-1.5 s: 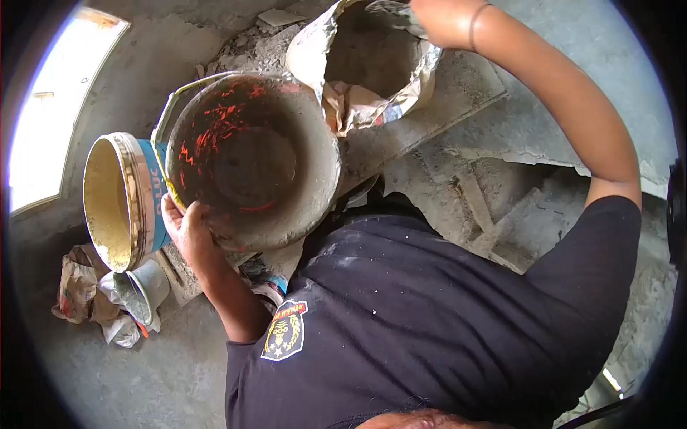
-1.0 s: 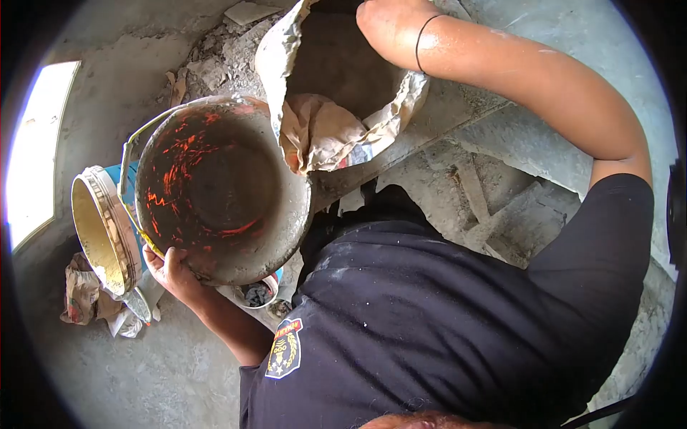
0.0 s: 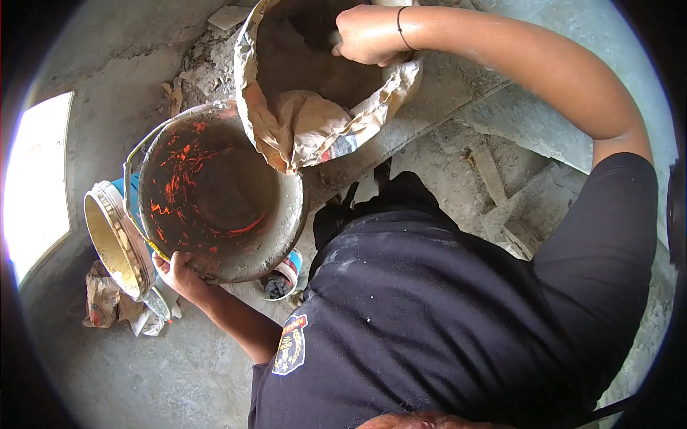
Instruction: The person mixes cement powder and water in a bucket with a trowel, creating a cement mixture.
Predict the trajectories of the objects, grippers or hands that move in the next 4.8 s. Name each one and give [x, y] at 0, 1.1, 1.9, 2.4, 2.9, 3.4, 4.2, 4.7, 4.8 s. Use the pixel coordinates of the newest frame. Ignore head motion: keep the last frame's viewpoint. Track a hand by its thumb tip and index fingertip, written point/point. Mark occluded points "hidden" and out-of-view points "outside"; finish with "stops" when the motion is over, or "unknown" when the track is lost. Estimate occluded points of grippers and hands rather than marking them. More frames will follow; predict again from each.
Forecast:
cement-coated orange bucket: [221, 192] [221, 193] [221, 193] [222, 193] [222, 194] [220, 195] [211, 210] [207, 218] [206, 221]
wooden-handled trowel: [334, 39] [305, 52] [339, 56] [379, 48] [360, 93] [347, 87] [400, 65] [360, 148] [334, 183]
left hand: [180, 255]/[166, 242] [181, 257]/[166, 243] [181, 253]/[171, 248] [183, 256]/[169, 245] [183, 255]/[168, 242] [183, 254]/[169, 245] [184, 254]/[174, 253] [175, 246]/[166, 245] [172, 243]/[164, 242]
right hand: [360, 60]/[356, 52] [345, 72]/[349, 61] [344, 61]/[350, 54] [403, 56]/[387, 35] [369, 106]/[379, 96] [352, 93]/[367, 99] [429, 65]/[423, 79] [448, 180]/[423, 159] [411, 225]/[393, 196]

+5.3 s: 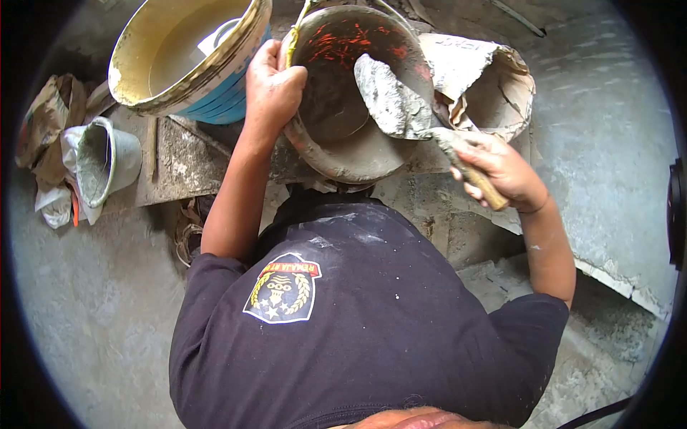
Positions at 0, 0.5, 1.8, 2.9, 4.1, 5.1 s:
wooden-handled trowel: [427, 131] [403, 123] [395, 103] [543, 131] [516, 74] [505, 67]
left hand: [297, 72]/[296, 59] [297, 72]/[296, 62] [302, 75]/[299, 65] [293, 76]/[292, 61] [296, 78]/[293, 63] [266, 100]/[263, 88]
right hand: [458, 147]/[446, 152] [415, 135]/[411, 143] [428, 133]/[408, 109] [555, 163]/[557, 151] [525, 62]/[531, 54] [501, 31]/[505, 37]

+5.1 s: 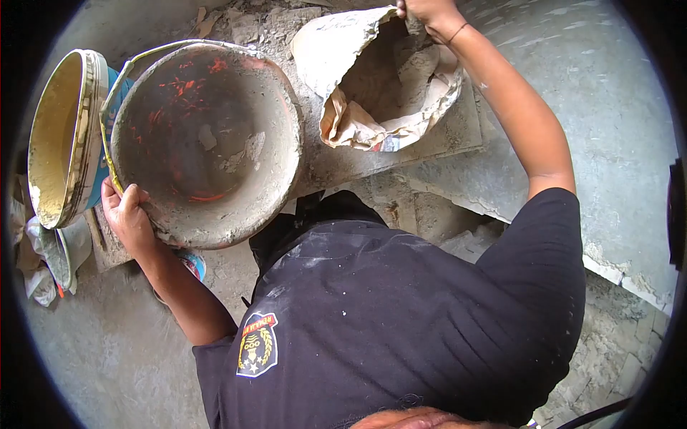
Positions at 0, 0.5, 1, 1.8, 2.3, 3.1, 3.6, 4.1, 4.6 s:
wooden-handled trowel: [413, 32] [439, 45] [442, 51] [422, 36] stops
left hand: [132, 185]/[126, 174] [127, 185]/[123, 167] [139, 188]/[131, 169] [135, 195]/[132, 192] [138, 191]/[129, 177] [135, 190]/[124, 169] [135, 190]/[123, 168] [137, 194]/[128, 171] [138, 195]/[131, 174]
right hand: outside [473, 1]/[475, 6] [429, 6]/[437, 16] [453, 144]/[452, 131] [430, 134]/[425, 120] [433, 125]/[434, 109] [463, 114]/[455, 106] [461, 22]/[471, 12] [447, 17]/[451, 8]

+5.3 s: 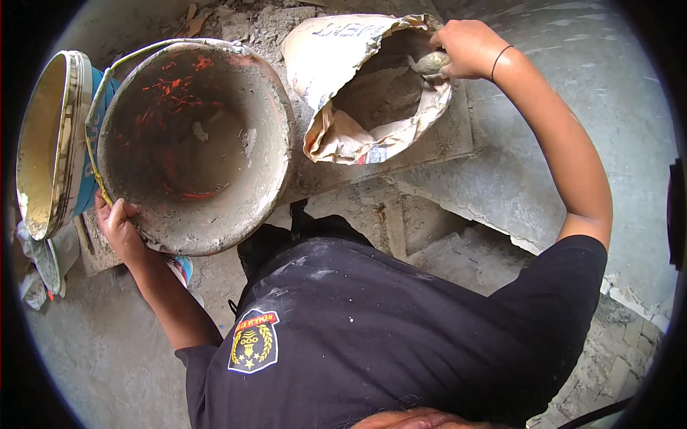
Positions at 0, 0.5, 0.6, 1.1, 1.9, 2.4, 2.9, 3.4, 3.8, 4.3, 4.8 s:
cement-coated orange bucket: [196, 148] [197, 148] [198, 149] [196, 149] [195, 147] [193, 146] [190, 144] [191, 147] [177, 168] [170, 189] [167, 183]
wooden-handled trowel: [423, 65] [415, 66] [421, 62] [413, 74] [405, 107] [380, 108] [450, 119] [467, 195] [239, 242] [224, 195] [223, 191]
left hand: [123, 202]/[114, 182] [124, 203]/[116, 179] [125, 204]/[115, 180] [126, 205]/[114, 179] [122, 200]/[111, 175] [122, 199]/[115, 177] [124, 197]/[117, 183] [124, 184]/[117, 171] [129, 184]/[118, 179] [135, 199]/[124, 192] [129, 191]/[120, 189]
right hand: [448, 70]/[445, 50] [447, 71]/[432, 56] [454, 69]/[438, 56] [458, 92]/[443, 62] [420, 110]/[421, 111] [380, 98]/[390, 122] [445, 107]/[432, 131] [499, 191]/[465, 202] [323, 243]/[304, 223] [246, 215]/[258, 189] [260, 227]/[255, 190]

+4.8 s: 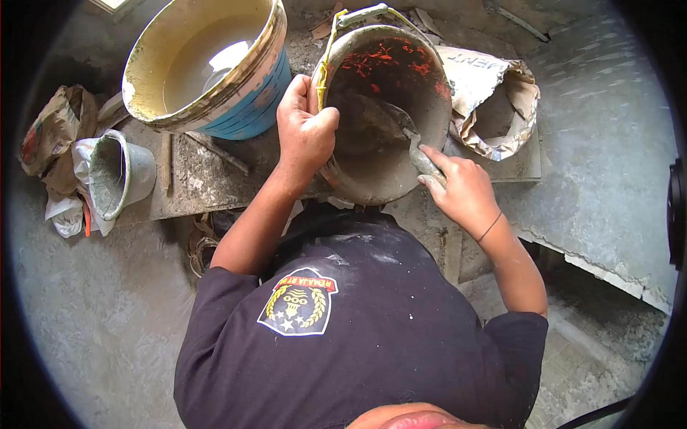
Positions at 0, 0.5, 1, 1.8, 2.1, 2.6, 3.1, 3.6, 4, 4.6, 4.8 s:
cement-coated orange bucket: [381, 114] [382, 116] [381, 114] [387, 116] [388, 116] [394, 121] [395, 120] [385, 115] [382, 113] [391, 118] [388, 118]
wooden-handled trowel: [413, 139] [410, 114] [415, 126] [431, 112] [414, 148] [392, 129] [405, 132] [412, 134] [419, 98] [405, 145] [402, 138]
left hand: [330, 110]/[322, 103] [327, 109]/[319, 101] [325, 104]/[320, 91] [336, 107]/[329, 99] [338, 102]/[329, 97] [345, 100]/[341, 87] [338, 102]/[337, 87] [328, 99]/[323, 88] [324, 93]/[319, 81] [332, 97]/[330, 82] [328, 97]/[326, 79]
right hand: [426, 179]/[427, 150] [427, 153]/[432, 128] [442, 163]/[441, 142] [459, 143]/[457, 134] [440, 171]/[440, 171] [434, 145]/[421, 131] [440, 137]/[439, 132] [445, 144]/[443, 138] [457, 109]/[456, 105] [441, 151]/[439, 143] [432, 161]/[436, 140]

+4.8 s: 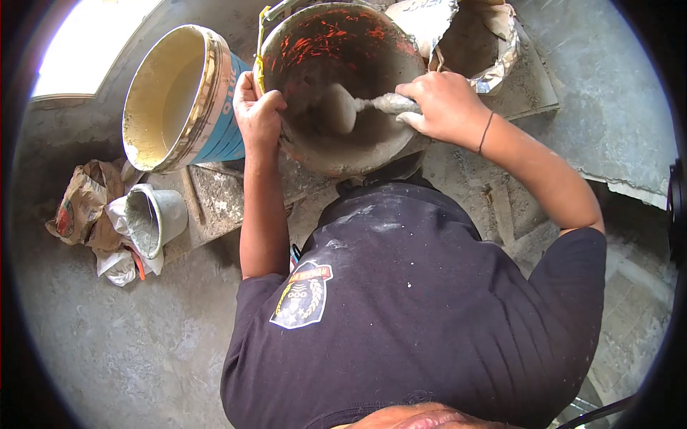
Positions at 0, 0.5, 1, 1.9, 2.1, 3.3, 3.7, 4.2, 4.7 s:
cement-coated orange bucket: [343, 90] [347, 94] [351, 91] [347, 92] [345, 93] [343, 99] [341, 89] [339, 91] [327, 87]
wooden-handled trowel: [368, 104] [361, 113] [382, 66] [354, 79] [353, 114] [361, 98] [344, 103] [375, 70] [378, 113]
left hand: [279, 95]/[270, 81] [283, 101]/[275, 84] [290, 95]/[279, 86] [287, 88]/[277, 76] [284, 92]/[275, 82] [288, 96]/[277, 86] [278, 93]/[270, 81] [291, 90]/[282, 75] [277, 77]/[273, 59]
right hand: [407, 116]/[404, 93] [395, 125]/[382, 106] [418, 68]/[415, 68] [388, 103]/[379, 80] [390, 128]/[378, 109] [399, 112]/[387, 90] [382, 115]/[368, 97] [421, 85]/[399, 66] [404, 122]/[401, 101]

